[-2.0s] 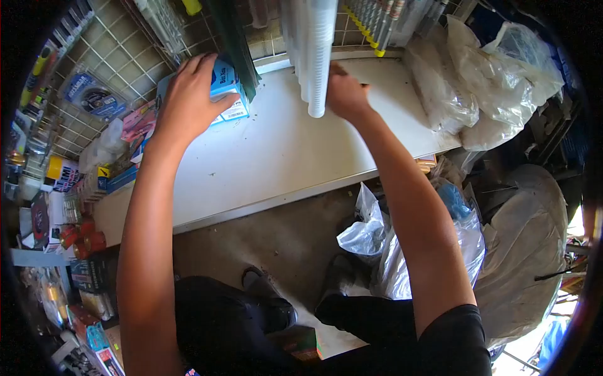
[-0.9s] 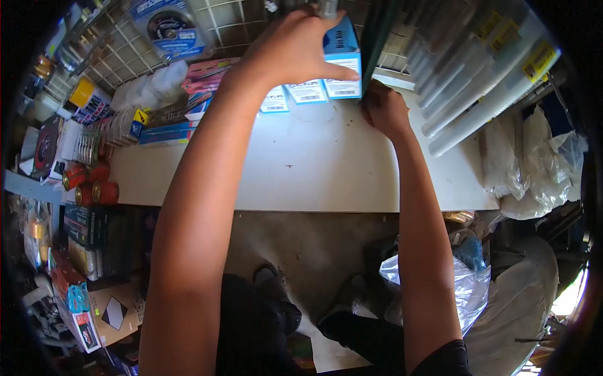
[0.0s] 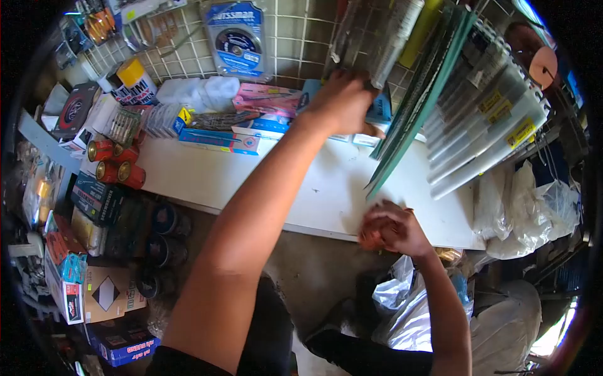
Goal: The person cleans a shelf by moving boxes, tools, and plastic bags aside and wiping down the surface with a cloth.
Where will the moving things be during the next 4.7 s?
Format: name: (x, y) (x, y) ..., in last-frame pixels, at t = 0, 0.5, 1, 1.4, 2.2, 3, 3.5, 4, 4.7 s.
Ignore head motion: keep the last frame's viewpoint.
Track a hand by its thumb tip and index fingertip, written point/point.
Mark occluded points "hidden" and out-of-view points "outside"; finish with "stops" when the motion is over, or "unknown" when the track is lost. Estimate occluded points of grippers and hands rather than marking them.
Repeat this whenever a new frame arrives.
orange cloth: (377, 233) (388, 161) (368, 225) (447, 203) (436, 205) (367, 188) (225, 208) (354, 240) (232, 245)
pair of blue and white boxes: (366, 118) (366, 115) (370, 117) (364, 132) (362, 137) (367, 125) (360, 118) (359, 124) (359, 124)
left hand: (374, 133)/(383, 83) (383, 124)/(371, 79) (379, 141)/(383, 94) (375, 148)/(384, 113) (353, 150)/(388, 118) (362, 137)/(385, 107) (376, 120)/(385, 108) (383, 346)/(388, 336) (382, 313)/(378, 306)
right hand: (385, 226)/(374, 219) (391, 144)/(386, 135) (383, 226)/(373, 213) (450, 195)/(448, 184) (444, 201)/(434, 197) (375, 200)/(370, 180) (240, 225)/(238, 213) (378, 241)/(372, 229) (252, 261)/(240, 242)

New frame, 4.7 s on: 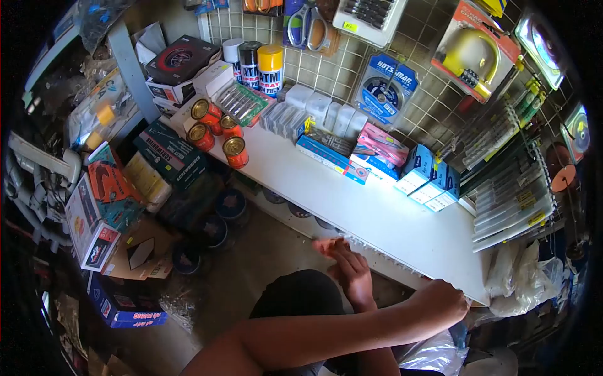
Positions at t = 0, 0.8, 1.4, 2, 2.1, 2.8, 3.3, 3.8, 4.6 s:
orange cloth: (330, 250) (367, 264) (447, 279) (444, 264) (434, 273) (457, 256) (426, 247) stops
small red can with gold lid: (236, 152) (236, 152) (236, 152) (236, 152) (236, 152) (236, 152) (237, 151) (226, 137) (222, 138)
left hand: (444, 313)/(442, 308) (432, 275)/(432, 264) (451, 278)/(445, 276) (446, 235)/(444, 245) (442, 231)/(445, 246) (467, 265)/(464, 247) (259, 163)/(243, 140) (235, 148)/(216, 129) (226, 145)/(199, 129)
right hand: (341, 268)/(340, 249) (409, 261)/(400, 246) (454, 277)/(451, 274) (447, 267)/(439, 265) (451, 268)/(442, 267) (454, 267)/(459, 259) (422, 255)/(430, 248) stops

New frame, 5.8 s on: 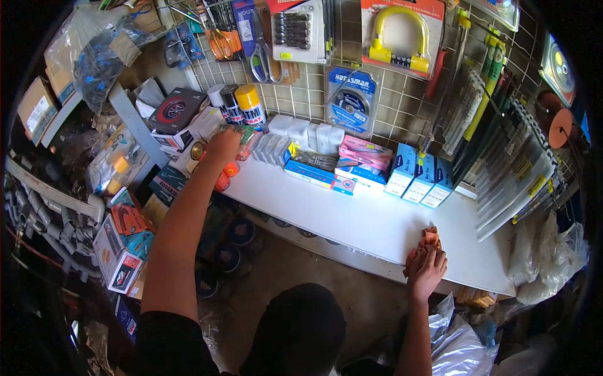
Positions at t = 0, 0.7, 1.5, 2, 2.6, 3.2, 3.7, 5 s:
orange cloth: (425, 245) (426, 244) (425, 247) (425, 246) (425, 246) (425, 246) (323, 275) (449, 229)
left hand: (241, 144)/(240, 136) (216, 138)/(213, 124) (204, 150)/(199, 135) (211, 168)/(191, 148) (219, 177)/(195, 168) (222, 185)/(199, 168) (414, 226)/(415, 216) (390, 196)/(377, 195)
right hand: (422, 254)/(429, 247) (423, 255)/(429, 246) (421, 255)/(429, 248) (422, 254)/(429, 247) (421, 255)/(430, 246) (422, 255)/(429, 248) (340, 283)/(344, 266) (441, 241)/(447, 234)

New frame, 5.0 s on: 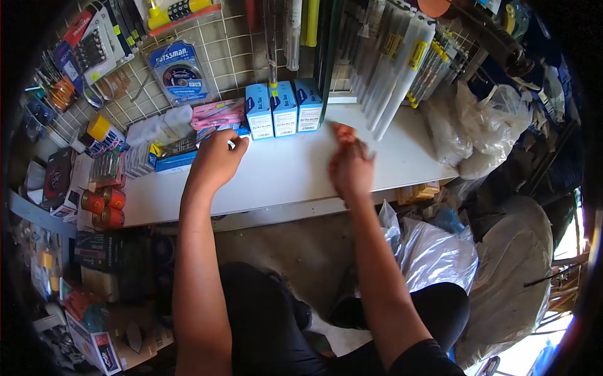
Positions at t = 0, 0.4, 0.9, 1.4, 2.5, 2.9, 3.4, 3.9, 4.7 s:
orange cloth: (343, 143) (244, 208) (220, 245) (213, 207) (220, 252) (266, 215) (354, 200) (423, 139) (352, 104)
left hand: (248, 144)/(237, 149) (247, 148)/(237, 154) (204, 136)/(205, 138) (144, 149)/(149, 149) (200, 128)/(202, 125) (272, 134)/(263, 138) (370, 219)/(367, 182) (361, 259)/(365, 235) (310, 230)/(310, 204)
right hand: (341, 159)/(344, 149) (253, 203)/(241, 197) (222, 241)/(207, 239) (239, 197)/(232, 186) (216, 254)/(218, 213) (260, 215)/(274, 199) (354, 169)/(346, 177) (429, 135)/(437, 138) (356, 101)/(357, 96)

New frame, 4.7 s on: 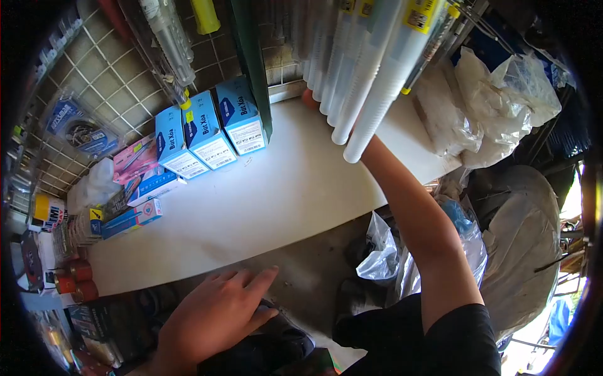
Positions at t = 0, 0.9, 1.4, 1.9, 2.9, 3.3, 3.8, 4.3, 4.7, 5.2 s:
orange cloth: (310, 98) (364, 96) (274, 113) (318, 209) (321, 100) (281, 111) (245, 150) (305, 143) (323, 271) (324, 219)
pair of blue and white boxes: (224, 123) (224, 123) (224, 123) (224, 123) (243, 137) (233, 213) (154, 257) (141, 249) (159, 243) (194, 241)
left hand: (273, 315)/(268, 275) (266, 268)/(264, 235) (270, 256)/(265, 233) (219, 211)/(215, 187) (242, 159)/(234, 94) (232, 253)/(233, 173) (168, 298)/(133, 226) (151, 288)/(113, 224) (165, 285)/(131, 211) (200, 291)/(170, 204)
right hand: (315, 92)/(316, 84) (351, 100)/(344, 97) (270, 120)/(268, 112) (330, 198)/(318, 196) (312, 117)/(313, 105) (282, 114)/(278, 103) (249, 159)/(236, 153) (307, 147)/(302, 138) (335, 264)/(313, 265) (342, 214)/(328, 213)

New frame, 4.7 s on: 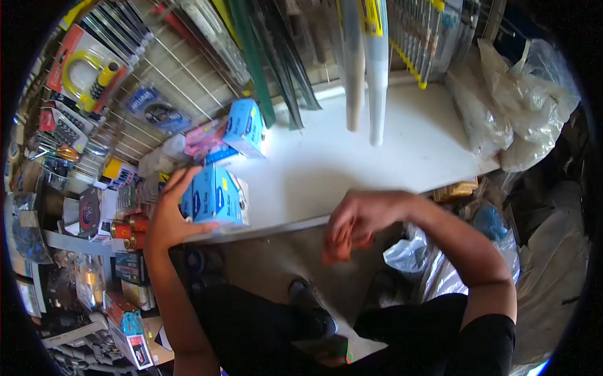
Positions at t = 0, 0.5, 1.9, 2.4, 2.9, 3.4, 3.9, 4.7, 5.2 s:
orange cloth: (343, 241) (351, 196) (372, 183) (369, 185) (370, 189) (373, 189) (381, 183) (495, 270) (496, 269)
pair of blue and white boxes: (215, 196) (241, 195) (299, 125) (281, 118) stops
left hand: (212, 227)/(198, 168) (237, 231)/(228, 164) (305, 142)/(294, 89) (279, 128)/(273, 84) (309, 335)/(326, 326) (312, 301)/(318, 282) (311, 318)/(330, 302) (464, 226)/(453, 220) (475, 119)/(464, 116)
right hand: (355, 236)/(336, 233) (367, 193)/(356, 191) (388, 216)/(376, 198) (386, 215)/(374, 199) (388, 209)/(374, 197) (388, 211)/(377, 197) (388, 220)/(382, 199) (493, 277)/(505, 266) (490, 282)/(503, 273)

